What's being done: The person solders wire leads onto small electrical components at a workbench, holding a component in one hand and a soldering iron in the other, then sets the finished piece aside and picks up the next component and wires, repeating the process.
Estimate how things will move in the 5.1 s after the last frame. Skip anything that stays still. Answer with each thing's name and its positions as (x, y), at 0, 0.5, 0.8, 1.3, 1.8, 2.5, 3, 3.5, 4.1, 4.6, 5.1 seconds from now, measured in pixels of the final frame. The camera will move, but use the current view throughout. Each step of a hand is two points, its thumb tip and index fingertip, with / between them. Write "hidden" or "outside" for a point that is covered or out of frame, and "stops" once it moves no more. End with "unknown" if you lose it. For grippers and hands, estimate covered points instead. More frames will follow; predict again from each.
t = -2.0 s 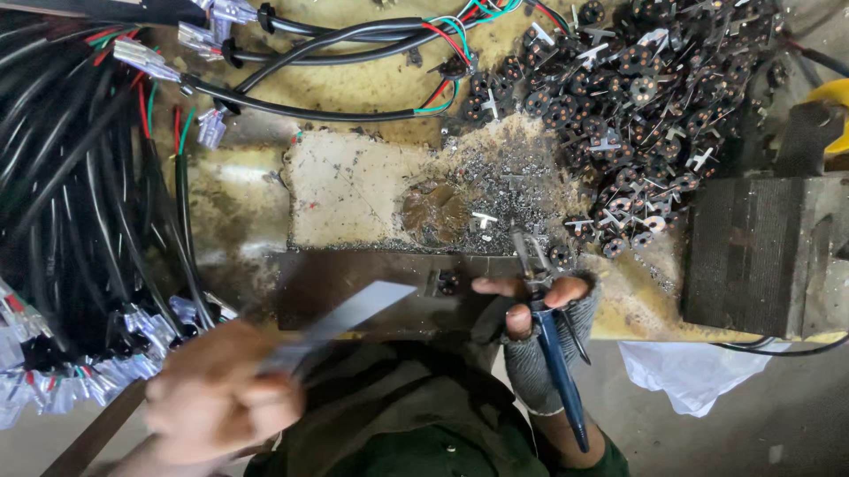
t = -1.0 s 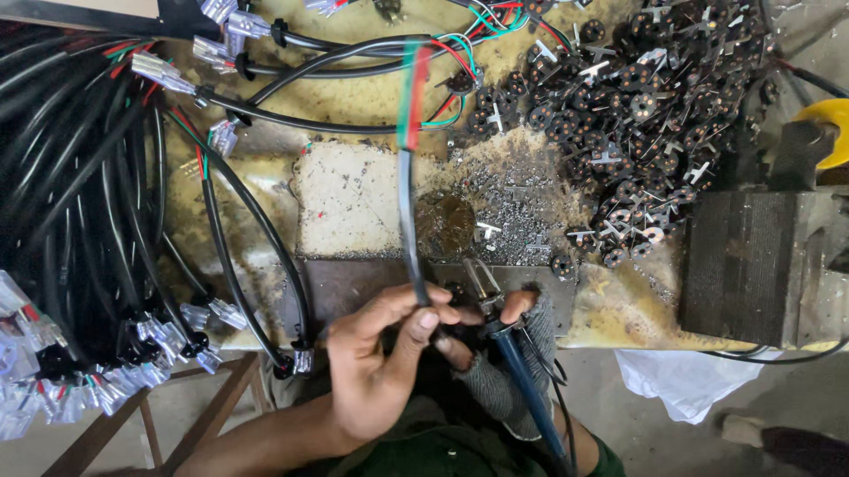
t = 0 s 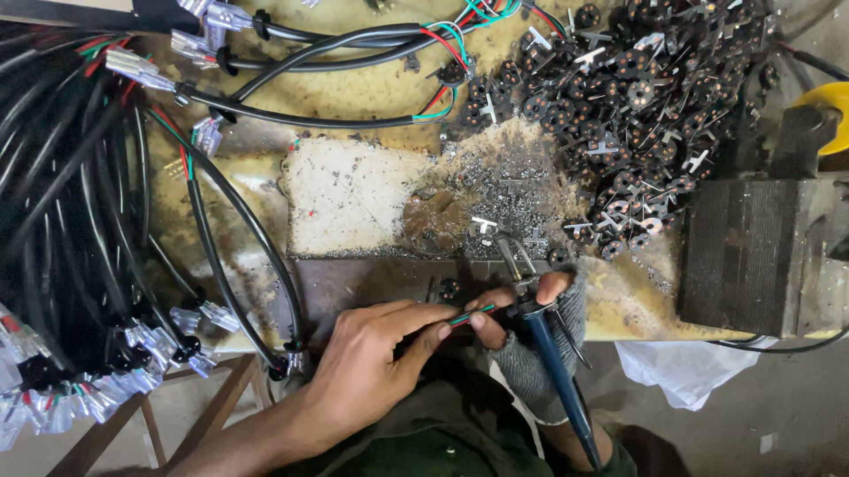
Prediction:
blue-handled soldering iron: (541, 334) (538, 332) (532, 337) (534, 331) (502, 340) (527, 381) (524, 381) (526, 385) (509, 396) (511, 395) (512, 350)
black cable with red and green leads: (405, 344) (400, 350) (395, 339) (397, 299) (408, 295) (399, 320) (405, 322) (404, 320) (402, 323) (404, 325) (404, 333)
small round black component: (447, 288) (447, 288) (447, 288) (447, 288) (447, 288) (447, 288) (447, 288) (447, 288) (447, 288) (447, 288) (441, 305)
left hand: (445, 330)/(447, 315) (438, 330)/(438, 315) (445, 315)/(439, 306) (420, 271)/(417, 261) (434, 284)/(420, 288) (434, 310)/(430, 303) (440, 311)/(427, 303) (438, 310)/(425, 299) (438, 310)/(423, 302) (436, 312)/(419, 307) (434, 322)/(417, 319)
right hand: (472, 317)/(535, 295) (469, 315)/(522, 291) (461, 313)/(502, 303) (474, 300)/(520, 292) (511, 292)/(490, 306) (503, 342)/(506, 335) (494, 348)/(503, 342) (502, 339)/(501, 346) (484, 354)/(488, 356) (494, 355)/(496, 370) (464, 334)/(488, 330)

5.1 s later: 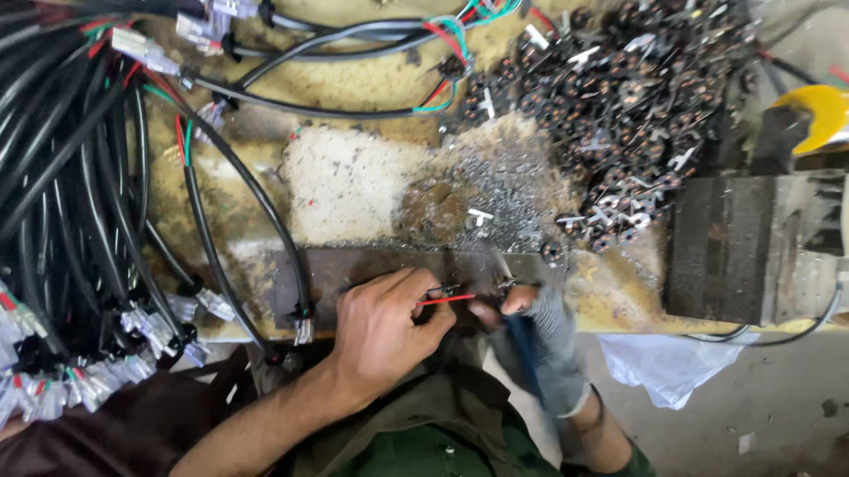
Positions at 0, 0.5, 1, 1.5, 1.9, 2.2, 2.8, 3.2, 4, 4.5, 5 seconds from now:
blue-handled soldering iron: (517, 331) (511, 328) (518, 334) (539, 319) (540, 318) (527, 323) (500, 327) (516, 328) (532, 352) (584, 280) (533, 297)
black cable with red and green leads: (415, 313) (417, 312) (409, 316) (423, 319) (425, 245) (437, 299) (409, 314) (424, 294) (418, 290) stops
small round black component: (448, 289) (445, 288) (448, 272) (450, 257) (452, 245) (466, 291) (450, 277) stops
left hand: (445, 302)/(428, 299) (438, 313)/(426, 294) (453, 295)/(453, 279) (459, 298)/(454, 293) (439, 216)/(425, 229) (463, 274)/(446, 283) (449, 290)/(445, 287) (443, 282)/(440, 267) (436, 274)/(434, 264) stops
right hand: (470, 318)/(494, 312) (454, 295)/(501, 285) (462, 318)/(500, 307) (476, 294)/(528, 284) (481, 297)/(534, 287) (472, 313)/(518, 294) (510, 285)/(485, 298) (480, 307)/(518, 287) (502, 324)/(517, 319) (551, 251)/(593, 241) (479, 283)/(528, 268)

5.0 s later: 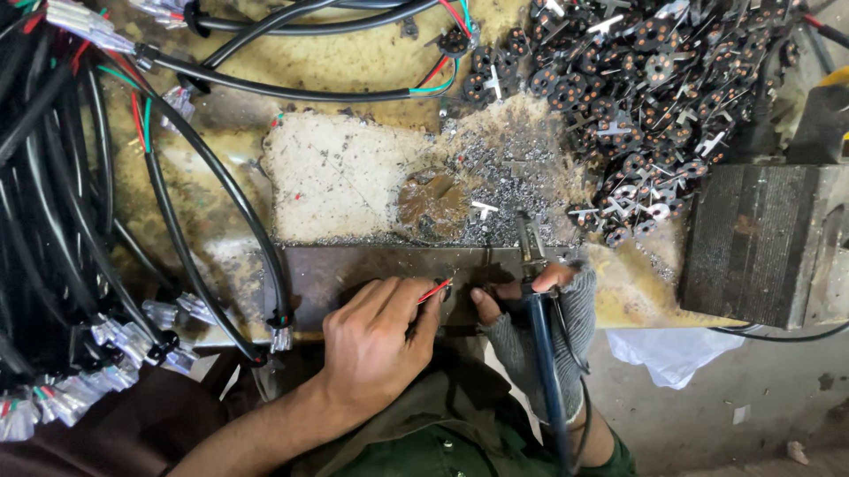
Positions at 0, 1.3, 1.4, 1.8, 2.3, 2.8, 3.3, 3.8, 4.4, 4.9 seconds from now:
blue-handled soldering iron: (540, 318) (518, 312) (519, 314) (519, 315) (551, 321) (492, 330) (504, 333) (505, 344) (518, 390) (527, 373)
black cable with red and green leads: (413, 314) (410, 317) (404, 320) (398, 329) (394, 328) (397, 336) (415, 334) (404, 329) stops
small round black component: (444, 286) (453, 279) (454, 281) (454, 285) (446, 296) (449, 300) (440, 301) (432, 301) stops
left hand: (435, 297)/(429, 288) (440, 301)/(428, 291) (438, 301)/(425, 293) (438, 302)/(435, 291) (447, 313)/(436, 311) (452, 322)/(444, 312) (436, 317)/(427, 310) (433, 313)/(416, 314) (426, 311)/(406, 317) (428, 315)/(406, 311)
right hand: (480, 299)/(535, 286) (462, 282)/(512, 276) (462, 284)/(512, 277) (462, 284)/(514, 279) (485, 290)/(544, 274) (514, 299)/(492, 302) (447, 328)/(481, 299) (464, 333)/(509, 291) (489, 347)/(499, 340) (497, 336)/(511, 330)

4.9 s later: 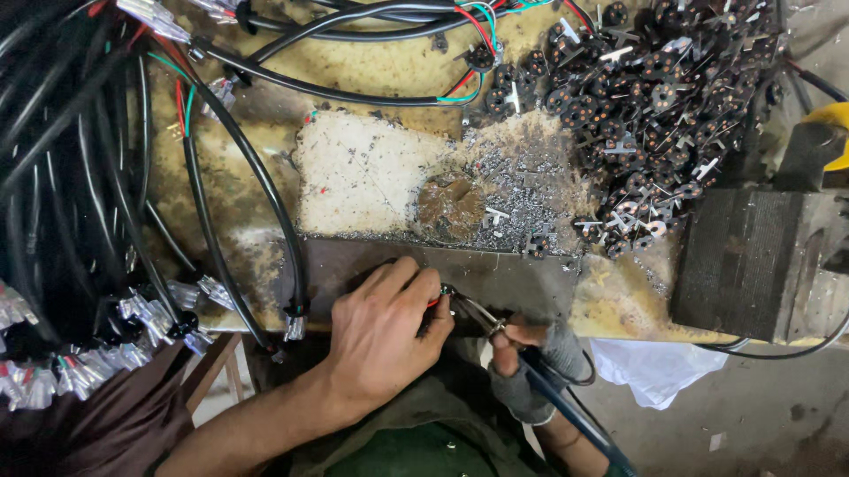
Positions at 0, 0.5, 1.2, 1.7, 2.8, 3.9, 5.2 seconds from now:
blue-handled soldering iron: (533, 371) (520, 386) (540, 367) (535, 372) (528, 352) (595, 301) (596, 332)
black cable with red and green leads: (426, 315) (424, 317) (424, 316) (425, 315) (419, 313) (376, 322) (430, 313)
small round black component: (447, 291) (447, 292) (448, 293) (448, 292) (442, 286) (394, 290) (456, 291)
left hand: (447, 306)/(426, 300) (444, 304)/(425, 299) (440, 306)/(424, 300) (440, 306)/(426, 302) (434, 300)/(418, 296) (387, 300)/(370, 309) (445, 302)/(431, 296)
right hand: (505, 335)/(519, 329) (501, 345)/(513, 339) (499, 344)/(515, 336) (506, 335)/(519, 329) (470, 335)/(513, 318) (543, 269)/(593, 272) (563, 279)/(672, 287)

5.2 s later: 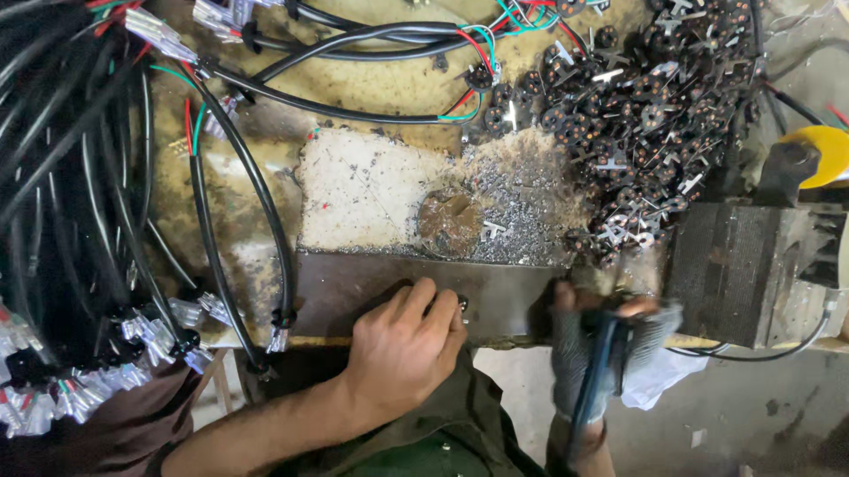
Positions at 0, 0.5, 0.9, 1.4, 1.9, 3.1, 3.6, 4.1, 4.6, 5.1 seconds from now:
blue-handled soldering iron: (600, 347) (532, 340) (527, 344) (529, 343) (533, 340) (521, 342) (536, 353) (529, 342) (533, 351) (540, 347)
black cable with red and green leads: (438, 331) (437, 335) (442, 334) (444, 336) (345, 398) (363, 76) stops
black cable with red and green leads: (210, 252) (210, 252) (210, 252) (210, 252) (210, 252) (48, 168) (431, 357) (414, 341) (411, 333) (427, 339)
black cable with red and green leads: (261, 192) (261, 192) (261, 192) (261, 192) (261, 192) (158, 134) (135, 158) stops
small round black component: (460, 307) (459, 306) (462, 305) (463, 304) (437, 317) (485, 77) stops
small round black component: hidden hidden hidden hidden hidden (497, 306) (472, 299) stops
left hand: (459, 323)/(445, 318) (463, 323)/(452, 320) (465, 321)/(451, 320) (464, 322)/(454, 318) (407, 398)/(399, 370) (100, 280)/(82, 178) (434, 384)/(436, 356) (449, 333)/(447, 321) (450, 312)/(439, 312) (465, 329)/(445, 330)
right hand: (567, 297)/(669, 305) (479, 319)/(527, 306) (476, 314)/(522, 313) (481, 310)/(527, 310) (482, 310)/(529, 308) (475, 305)/(522, 310) (483, 320)/(530, 312) (478, 307)/(522, 299) (473, 322)/(523, 318) (477, 316)/(531, 310)

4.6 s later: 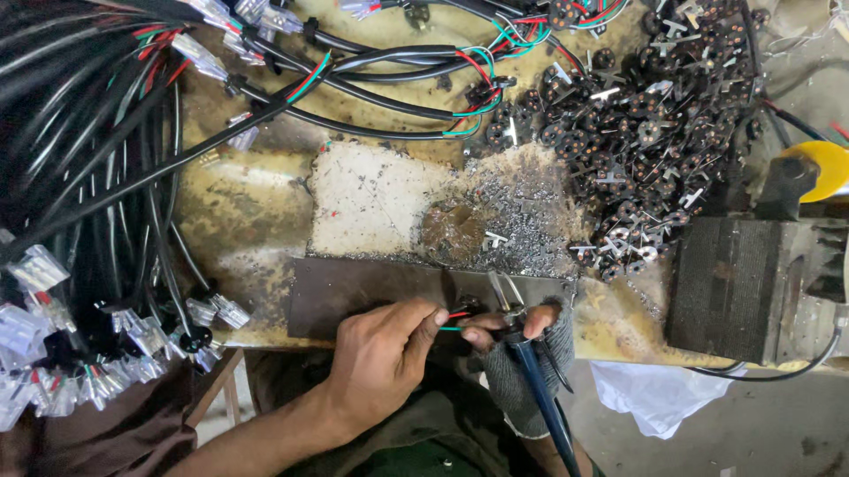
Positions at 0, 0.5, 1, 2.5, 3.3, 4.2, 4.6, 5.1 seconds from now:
blue-handled soldering iron: (527, 360) (533, 357) (550, 364) (535, 361) (531, 394) (515, 409) (522, 411) (536, 396)
black cable with red and green leads: (409, 342) (426, 349) (414, 348) (419, 330) (428, 332) (434, 332) stops
left hand: (440, 316)/(430, 317) (455, 334)/(437, 335) (468, 335)/(459, 328) (462, 312)/(455, 307) (458, 316)/(444, 314) stops
right hand: (468, 330)/(517, 327) (472, 324)/(525, 319) (485, 331)/(541, 327) (501, 335)/(531, 321) (529, 353)/(538, 353) (498, 372)/(497, 381) (489, 377)/(487, 388) (515, 355)/(529, 354)

